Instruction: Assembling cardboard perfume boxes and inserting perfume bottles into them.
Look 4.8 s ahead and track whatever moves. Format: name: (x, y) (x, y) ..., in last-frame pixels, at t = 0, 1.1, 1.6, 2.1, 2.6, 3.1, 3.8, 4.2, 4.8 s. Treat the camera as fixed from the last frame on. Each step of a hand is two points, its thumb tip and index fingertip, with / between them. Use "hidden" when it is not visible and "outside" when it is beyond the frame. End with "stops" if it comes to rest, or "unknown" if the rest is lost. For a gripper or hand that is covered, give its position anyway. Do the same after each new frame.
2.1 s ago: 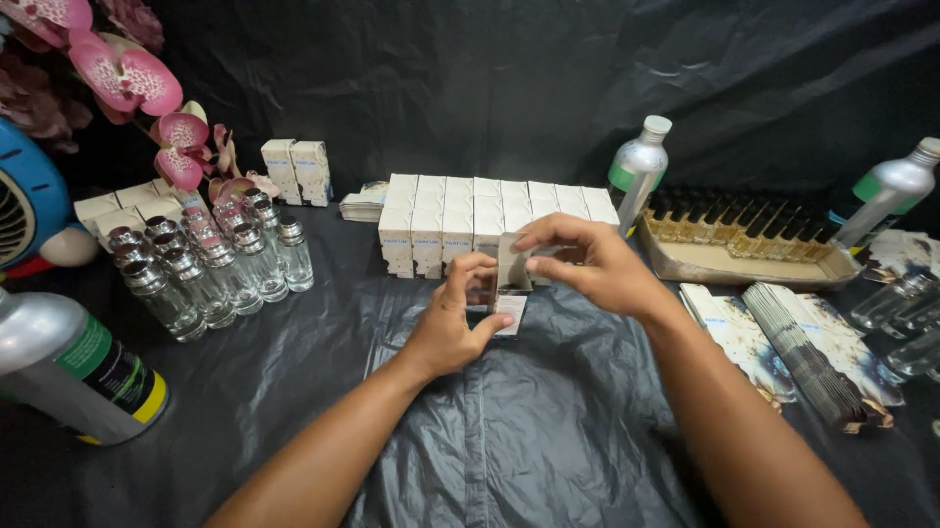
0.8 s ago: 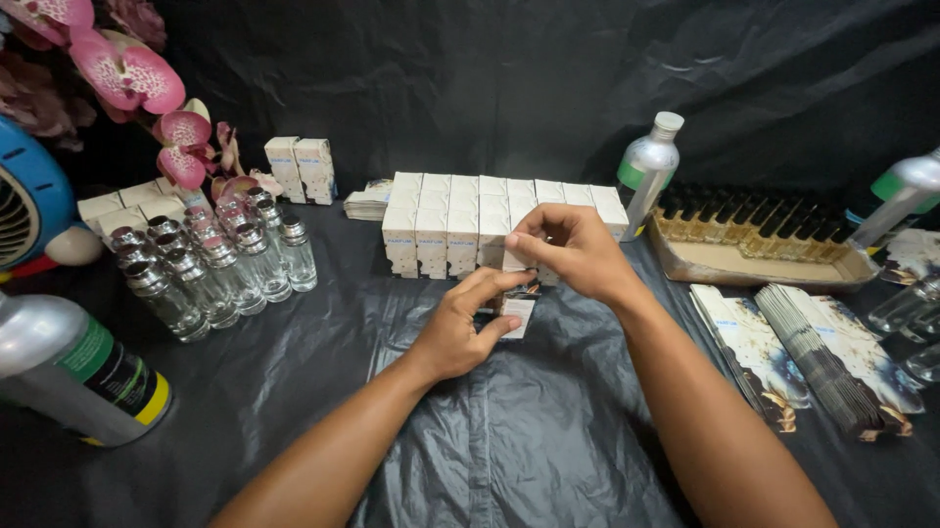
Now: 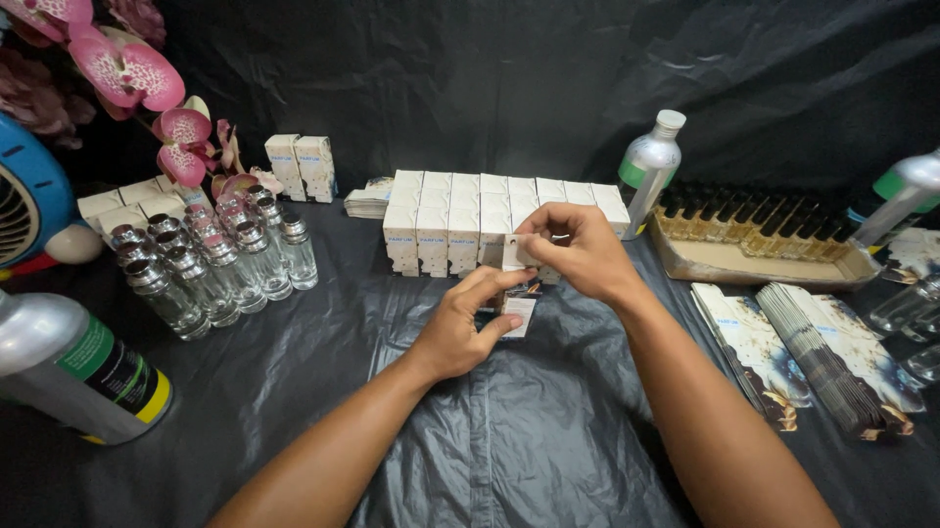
left hand: (522, 317)/(533, 273) (521, 314)/(531, 271) (520, 313)/(532, 269) (520, 313)/(531, 269) (521, 313)/(533, 271) (519, 313)/(527, 271) (522, 314)/(500, 273) (515, 310)/(495, 271) (526, 323)/(510, 274)
right hand: (521, 240)/(521, 237) (512, 239)/(518, 236) (511, 239)/(515, 235) (511, 238)/(516, 234) (512, 239)/(515, 236) (521, 261)/(513, 244) (521, 289)/(523, 280) (531, 313)/(502, 285) (537, 310)/(523, 275)

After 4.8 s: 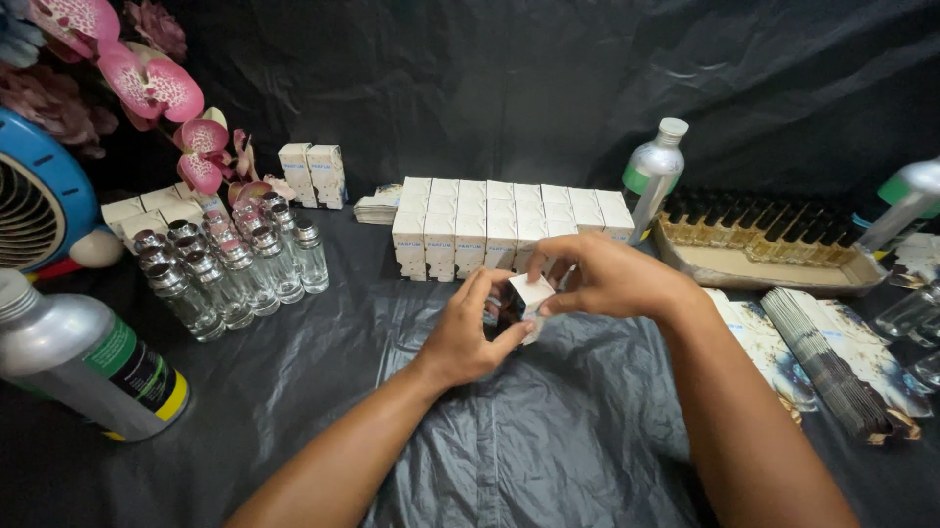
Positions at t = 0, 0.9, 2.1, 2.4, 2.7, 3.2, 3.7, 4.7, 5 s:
small white printed perfume box: (527, 305) (592, 257) (590, 266) stops
small white printed perfume box: (767, 349) (767, 349) (767, 349) (767, 349) (766, 360) (771, 358) (799, 344) (629, 254) (568, 250)
left hand: (531, 325)/(514, 277) (572, 266)/(576, 231) (664, 278)/(660, 258) (718, 328)/(713, 316) (730, 347)/(726, 341) (738, 347)/(731, 344) (764, 326)/(760, 321) (646, 278)/(636, 220) (588, 256)/(573, 231)
right hand: (540, 312)/(527, 278) (606, 263)/(604, 241) (687, 273)/(693, 255) (747, 333)/(774, 316) (748, 350)/(778, 340) (758, 347)/(776, 333) (800, 310)/(811, 315) (629, 247)/(649, 191) (571, 241)/(602, 177)

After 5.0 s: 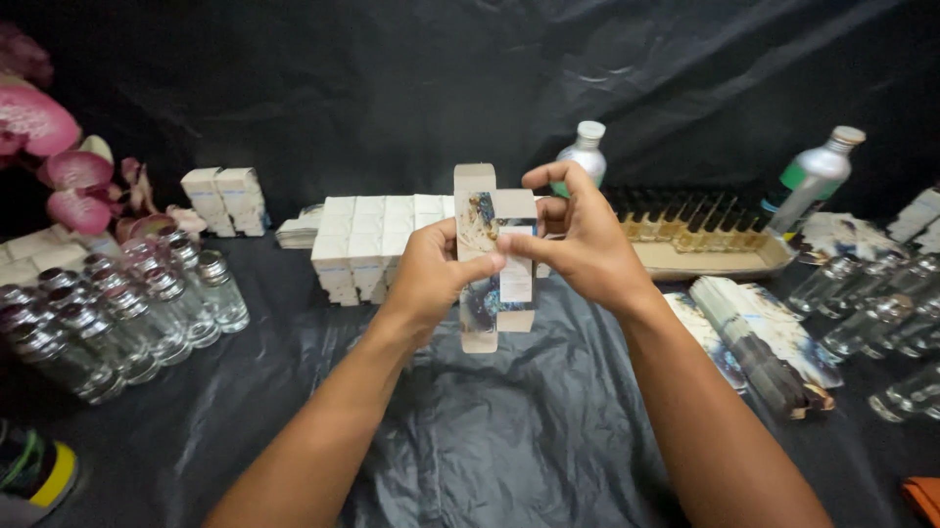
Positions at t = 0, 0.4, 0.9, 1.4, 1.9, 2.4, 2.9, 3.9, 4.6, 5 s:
small white printed perfume box: (492, 260) (470, 248) (472, 253) (476, 255) (478, 256) (467, 245) (482, 313) (470, 276) (468, 278) (462, 272)
left hand: (514, 264)/(499, 240) (480, 237)/(475, 213) (481, 243)/(479, 214) (489, 245)/(487, 219) (487, 248)/(487, 221) (464, 218)/(416, 193) (490, 308)/(489, 285) (476, 249)/(476, 257) (477, 247)/(475, 255) (469, 241)/(466, 251)
right hand: (496, 250)/(521, 183) (480, 290)/(492, 266) (494, 265)/(506, 244) (501, 246)/(513, 229) (505, 236)/(515, 215) (496, 275)/(498, 226) (500, 266)/(511, 206) (488, 262)/(498, 261) (494, 246)/(501, 252) (483, 305)/(494, 296)

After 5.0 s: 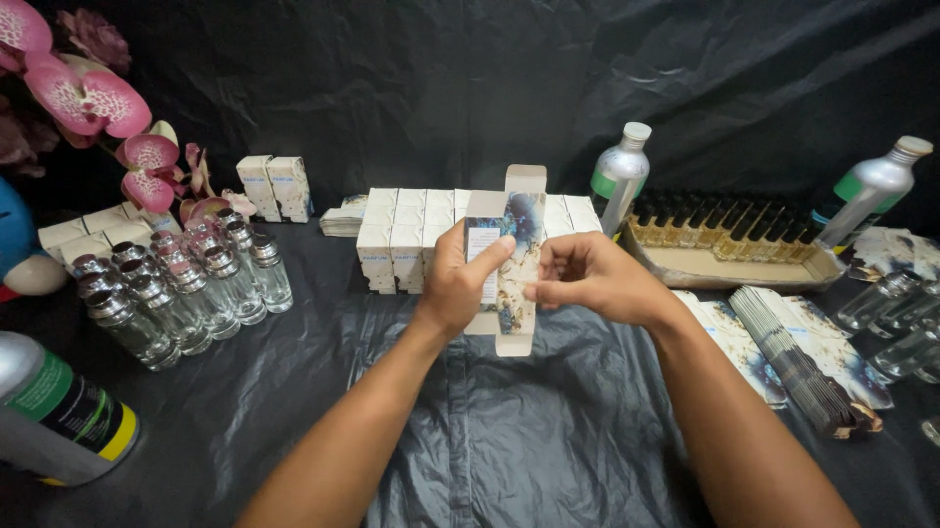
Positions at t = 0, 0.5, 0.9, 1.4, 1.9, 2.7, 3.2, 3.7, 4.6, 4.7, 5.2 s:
small white printed perfume box: (505, 263) (501, 260) (512, 260) (513, 269) (501, 288) stops
left hand: (513, 233)/(510, 242) (509, 231)/(506, 240) (524, 241)/(519, 223) (528, 275)/(512, 237) (515, 306)/(492, 256) (512, 310)/(487, 254) stops
right hand: (522, 297)/(532, 289) (521, 287)/(526, 279) (534, 255)/(531, 255) (549, 228)/(538, 230) (510, 189)/(505, 218) (499, 222)/(491, 216) (501, 222)/(491, 216) (505, 222)/(491, 214) stops

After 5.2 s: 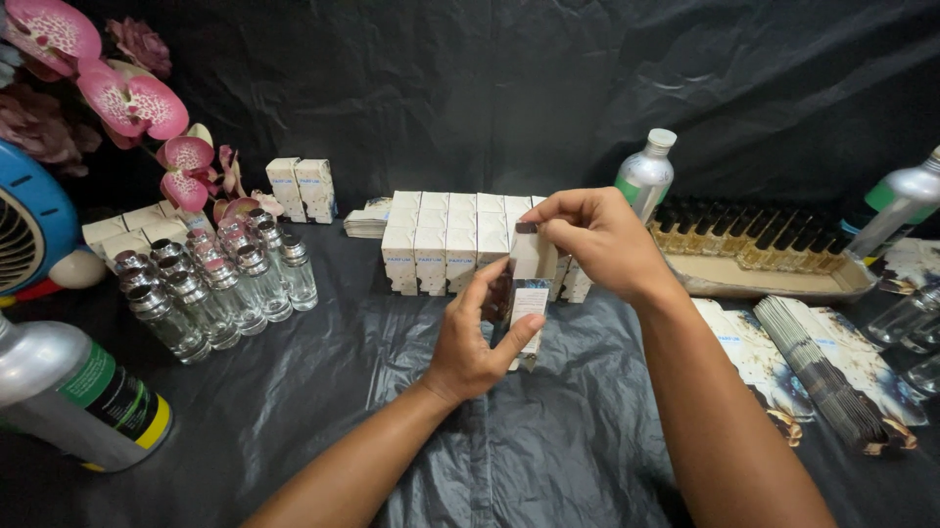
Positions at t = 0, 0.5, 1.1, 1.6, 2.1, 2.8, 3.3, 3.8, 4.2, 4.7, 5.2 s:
small white printed perfume box: (529, 304) (530, 303) (529, 303) (530, 304) (529, 306) (524, 303) (518, 300) (514, 301) (499, 275) (506, 257) (525, 292)
left hand: (540, 318)/(510, 258) (539, 320)/(512, 260) (538, 318)/(510, 256) (539, 320)/(512, 260) (539, 320)/(509, 253) (539, 314)/(524, 250) (529, 305)/(498, 254) (529, 302)/(504, 245) (504, 263)/(468, 238) (489, 278)/(484, 243) (541, 309)/(527, 269)
right hand: (539, 227)/(521, 223) (529, 230)/(519, 228) (542, 233)/(521, 225) (531, 231)/(521, 228) (535, 225)/(525, 219) (529, 261)/(519, 235) (525, 246)/(523, 240) (522, 267)/(518, 256) (524, 310)/(511, 247) (529, 273)/(543, 174) (537, 291)/(538, 183)

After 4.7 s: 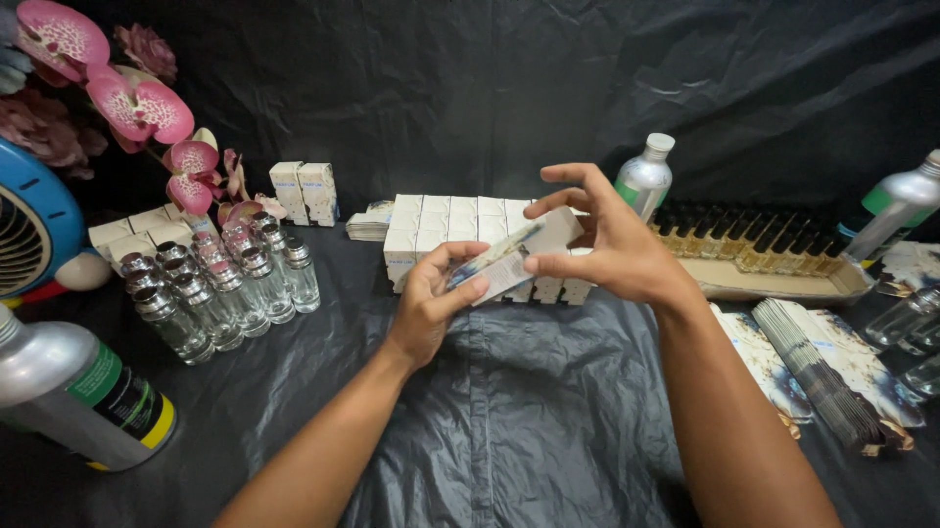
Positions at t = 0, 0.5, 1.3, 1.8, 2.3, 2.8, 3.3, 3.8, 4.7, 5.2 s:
small white printed perfume box: (507, 260) (525, 294) (670, 302) (689, 304) (695, 307) (645, 306) (543, 313) (526, 317) stops
small amber perfume bottle with black cap: hidden hidden hidden (758, 255) (758, 263) (736, 202) (566, 261) (528, 289) hidden hidden
left hand: (489, 280)/(485, 246) (541, 311)/(527, 271) (683, 322)/(659, 285) (702, 319)/(687, 280) (705, 321)/(691, 284) (653, 324)/(644, 285) (555, 325)/(539, 291) (539, 331)/(523, 292) (534, 332)/(505, 270) (535, 335)/(525, 281)
right hand: (529, 275)/(543, 176) (537, 293)/(538, 186) (736, 267)/(732, 247) (773, 257)/(762, 232) (770, 257)/(761, 253) (764, 185)/(758, 178) (585, 237)/(577, 228) (531, 294)/(529, 274) (561, 261)/(549, 254) (534, 290)/(540, 265)

